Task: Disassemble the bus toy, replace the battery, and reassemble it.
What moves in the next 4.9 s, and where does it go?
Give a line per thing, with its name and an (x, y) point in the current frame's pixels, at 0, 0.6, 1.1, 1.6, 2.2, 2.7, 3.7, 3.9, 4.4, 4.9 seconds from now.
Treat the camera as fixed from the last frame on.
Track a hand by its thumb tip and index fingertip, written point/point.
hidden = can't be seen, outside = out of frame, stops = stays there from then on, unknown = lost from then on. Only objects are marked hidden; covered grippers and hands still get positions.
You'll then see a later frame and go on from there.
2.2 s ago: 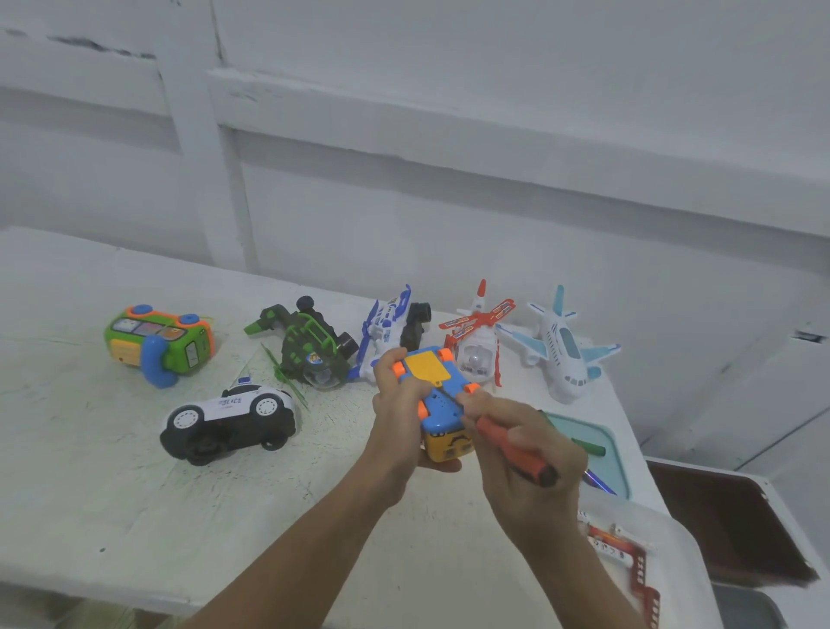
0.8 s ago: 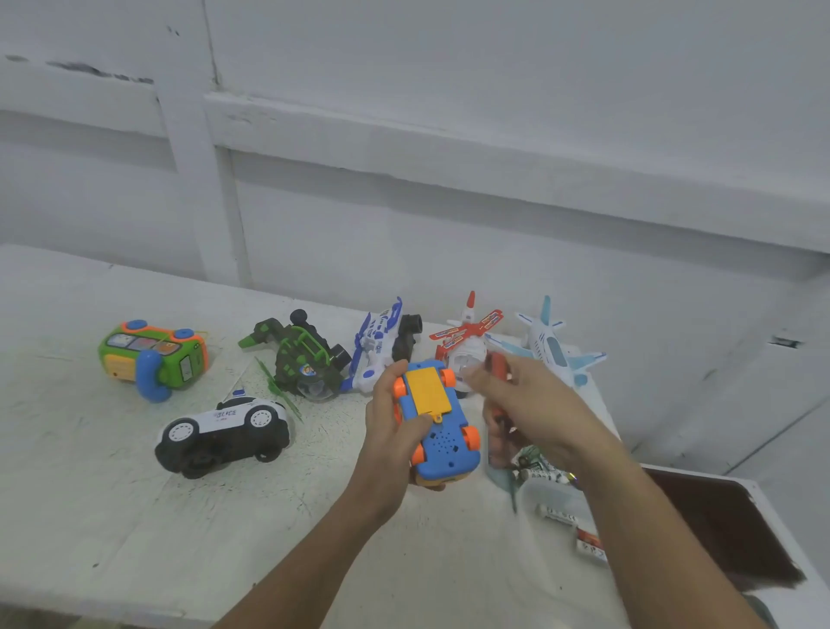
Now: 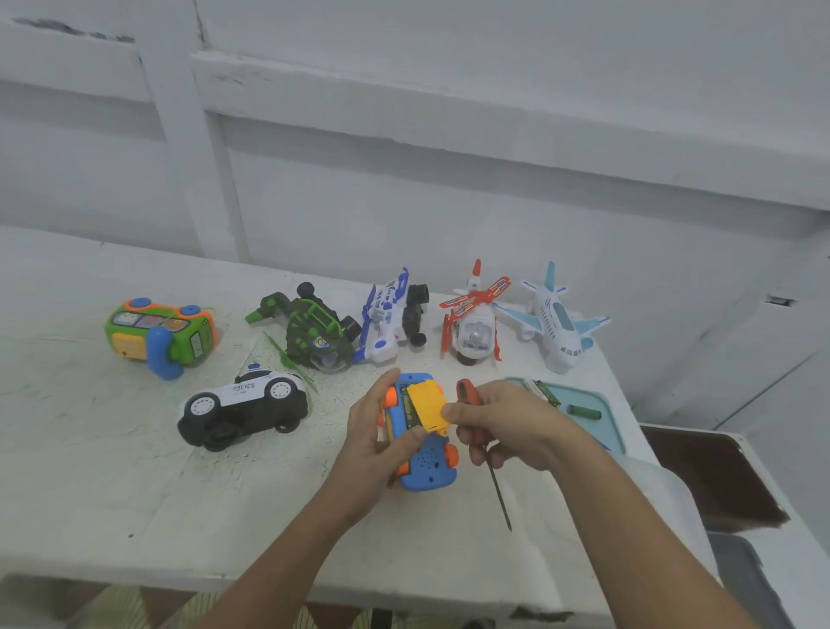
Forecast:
yellow and blue toy bus: (420, 434) (390, 446) (465, 443) (586, 447) (608, 452) (614, 454) (603, 443) (606, 443) (623, 452) (595, 431)
yellow battery cover: (429, 406) (433, 453) stops
red-handled screwdriver: (481, 434) (459, 489) (611, 350) (706, 377) (726, 375) (752, 417) (733, 450) (768, 449) (772, 444) (676, 408)
green battery: hidden (402, 416) (473, 412) (571, 413) (586, 419) (615, 526) stops
green battery: (410, 411) (391, 417) (459, 409) (549, 409) (558, 411) (562, 415) (546, 400) (550, 394) (600, 471) (531, 492)
left hand: (417, 424)/(398, 370) (385, 444)/(374, 381) (468, 444)/(460, 375) (583, 453)/(584, 380) (595, 450)/(612, 387) (601, 472)/(624, 389) (604, 461)/(593, 374) (607, 462)/(593, 377) (617, 497)/(655, 409) (598, 455)/(580, 368)
right hand: (441, 409)/(455, 423) (448, 467)/(457, 472) (645, 315)/(605, 346) (706, 355)/(694, 370) (719, 352)/(706, 364) (744, 403)/(729, 411) (689, 436)/(692, 436) (737, 435)/(726, 427) (753, 425)/(752, 435) (659, 392)/(658, 410)

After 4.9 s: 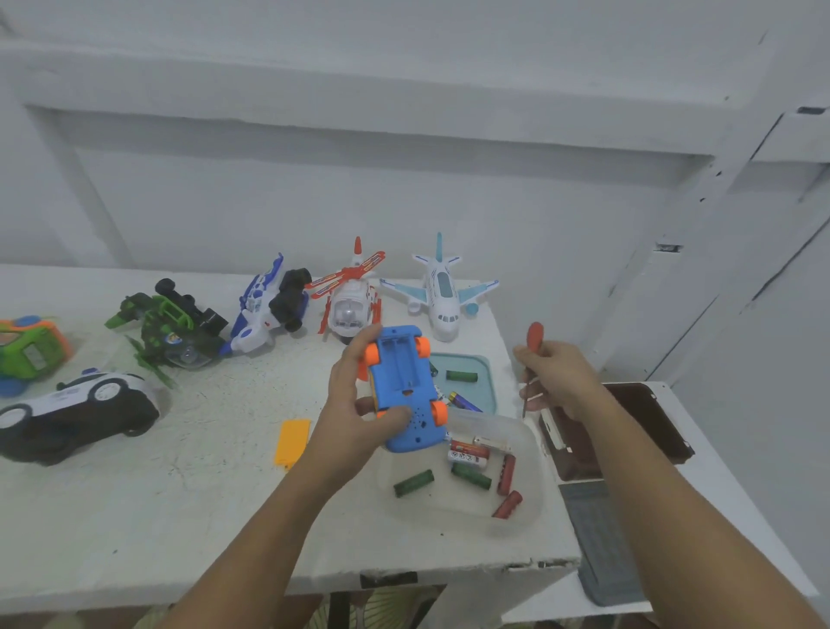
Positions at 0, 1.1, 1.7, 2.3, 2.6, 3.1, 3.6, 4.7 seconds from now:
yellow and blue toy bus: (406, 389) (362, 369) (359, 367) (342, 363) (339, 360) (350, 356) stops
red-handled screwdriver: (532, 359) (495, 368) stops
green battery: (462, 376) (462, 376) (416, 304) (338, 343) (335, 340) stops
green battery: hidden hidden hidden hidden hidden (414, 358) (420, 355) (337, 325)
left hand: (410, 412)/(388, 328) (366, 385)/(337, 318) (346, 388)/(338, 318) (333, 377)/(328, 304) (327, 368)/(323, 305) (332, 359)/(328, 304) (328, 355)/(332, 302) (325, 355)/(325, 296)
right hand: (517, 346)/(520, 364) (491, 350)/(504, 348) (419, 310)/(420, 313) (340, 352)/(343, 341) (342, 360)/(344, 338) (430, 319)/(416, 323) (435, 362)/(439, 365) (336, 307)/(333, 304)

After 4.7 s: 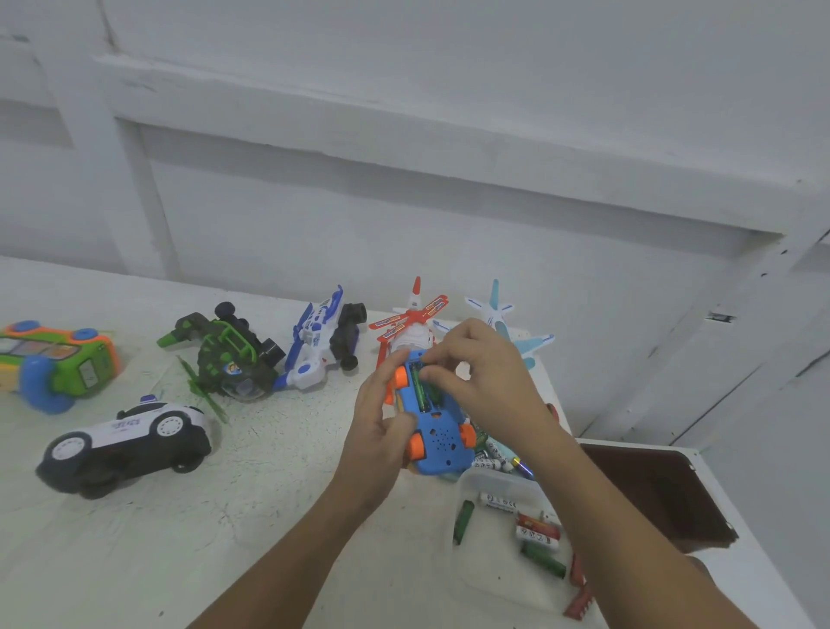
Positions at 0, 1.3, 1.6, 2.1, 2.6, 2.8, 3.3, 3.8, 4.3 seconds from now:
yellow and blue toy bus: (433, 418) (282, 458) (276, 464) (273, 469) (260, 470) (260, 468) (273, 469) (278, 465) (290, 462)
yellow battery cover: (342, 497) (342, 497) (346, 494) (275, 440) (271, 442) (269, 441) (264, 441) (260, 438) (270, 435)
green battery: (418, 390) (270, 435) (265, 441) (269, 443) hidden hidden hidden hidden hidden
green battery: (431, 386) (280, 432) (273, 439) hidden hidden hidden hidden hidden hidden
left hand: (408, 414)/(412, 350) (255, 468)/(259, 398) (251, 472)/(253, 404) (256, 472)/(253, 406) (251, 469)/(248, 405) (249, 471)/(248, 405) (247, 476)/(255, 407) (262, 456)/(257, 401) (274, 462)/(268, 397)
right hand: (425, 365)/(421, 360) (343, 471)/(351, 462) (343, 501)/(355, 483) (278, 449)/(286, 415) (271, 444)/(287, 412) (269, 443)/(283, 414) (286, 447)/(277, 415) (280, 446)/(273, 414) (288, 448)/(285, 415)

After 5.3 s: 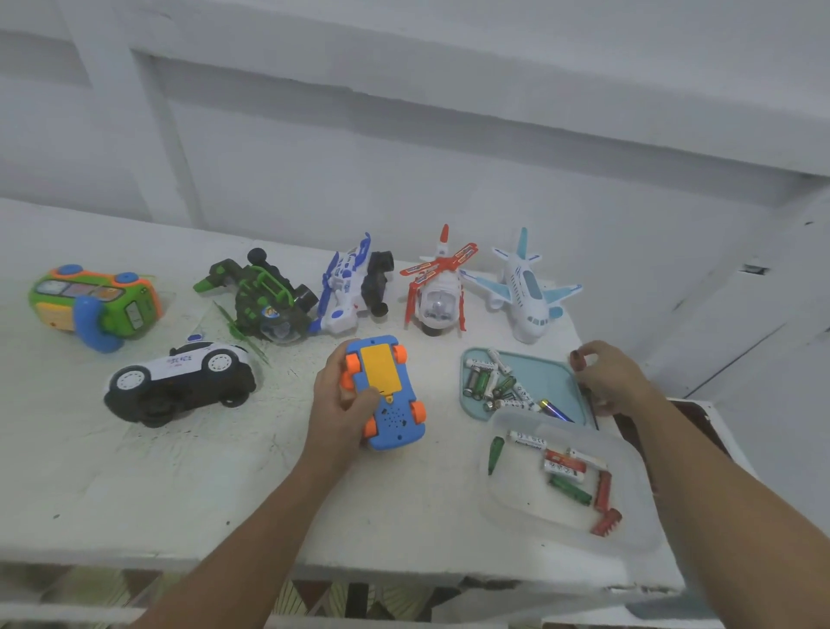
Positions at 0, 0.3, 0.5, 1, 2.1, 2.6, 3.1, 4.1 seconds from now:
red-handled screwdriver: (582, 376) (565, 287) (465, 305) (414, 354) (410, 363) (417, 372) (390, 374) (401, 381)
left hand: (375, 392)/(379, 347) (377, 391)/(381, 348) (379, 389)/(383, 347) (375, 387)/(366, 341) (374, 392)/(360, 341) (378, 393)/(367, 343) stops
right hand: (578, 364)/(578, 356) (565, 291)/(573, 257) (467, 309)/(491, 268) (424, 349)/(445, 311) (394, 357)/(401, 341) (399, 357)/(457, 361) (408, 356)/(409, 347) (404, 333)/(433, 335)

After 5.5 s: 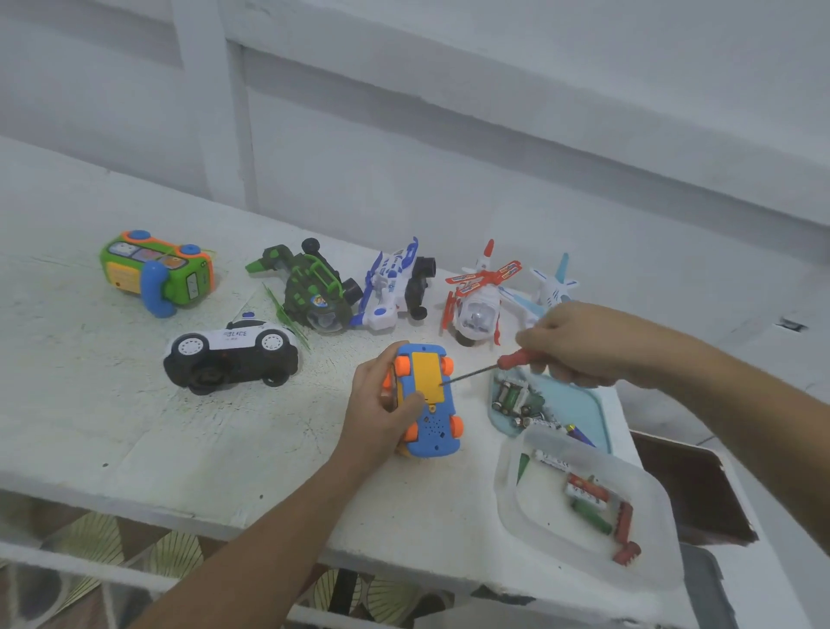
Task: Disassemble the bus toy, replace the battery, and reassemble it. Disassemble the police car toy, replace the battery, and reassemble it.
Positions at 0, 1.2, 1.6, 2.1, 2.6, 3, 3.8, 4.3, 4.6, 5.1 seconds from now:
yellow and blue toy bus: (424, 401) (434, 400) (439, 402) (426, 394) (426, 375) (415, 405) (405, 414) (416, 415) stops
yellow battery cover: (428, 377) (438, 376) (443, 377) (441, 365) hidden hidden hidden hidden hidden hidden
red-handled screwdriver: (508, 362) (612, 418) stops
black and white toy police car: (231, 355) (231, 355) (231, 355) (231, 355) (231, 355) (231, 355) (231, 355) (247, 349) (246, 348) (398, 349)
left hand: (424, 397)/(426, 342) (435, 395)/(439, 348) (443, 401)/(449, 352) (434, 364)/(448, 344) (393, 373)/(372, 312) (396, 393)/(408, 375) (368, 383)/(367, 360) (219, 364)/(229, 322) (225, 365)/(226, 319) (390, 347)/(384, 293)
right hand: (522, 338)/(541, 372) (616, 409)/(620, 426) (614, 399)/(625, 394) (422, 408)/(424, 370) (425, 393)/(453, 361) (429, 413)/(431, 382) (418, 382)/(422, 355) (277, 369)/(284, 327) (280, 346)/(285, 315) (410, 293)/(419, 270)

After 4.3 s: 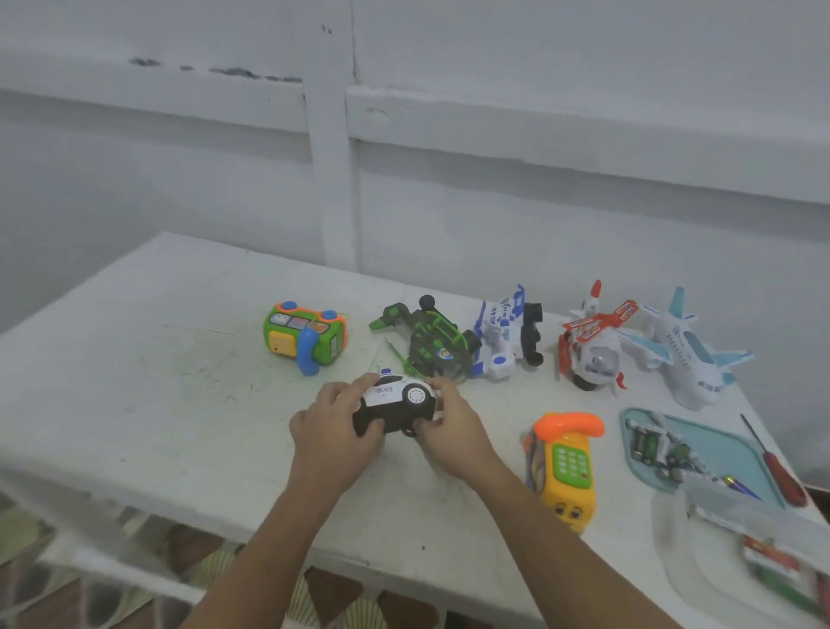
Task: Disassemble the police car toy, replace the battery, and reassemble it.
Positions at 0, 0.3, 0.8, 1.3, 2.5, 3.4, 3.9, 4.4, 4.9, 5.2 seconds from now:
red-handled screwdriver: (777, 468) (777, 468) (777, 468) (777, 468) outside outside outside outside outside outside
black and white toy police car: (392, 405) (394, 404) (553, 404) (697, 422) stops
left hand: (381, 422)/(376, 381) (382, 422)/(380, 379) (546, 402)/(532, 350) (686, 417)/(675, 361) (689, 417)/(655, 343) (686, 417)/(648, 343) (686, 412)/(645, 339) stops
right hand: (419, 422)/(419, 382) (424, 402)/(425, 372) (560, 349)/(567, 326) (765, 382)/(754, 382) outside (818, 372)/outside outside outside outside outside

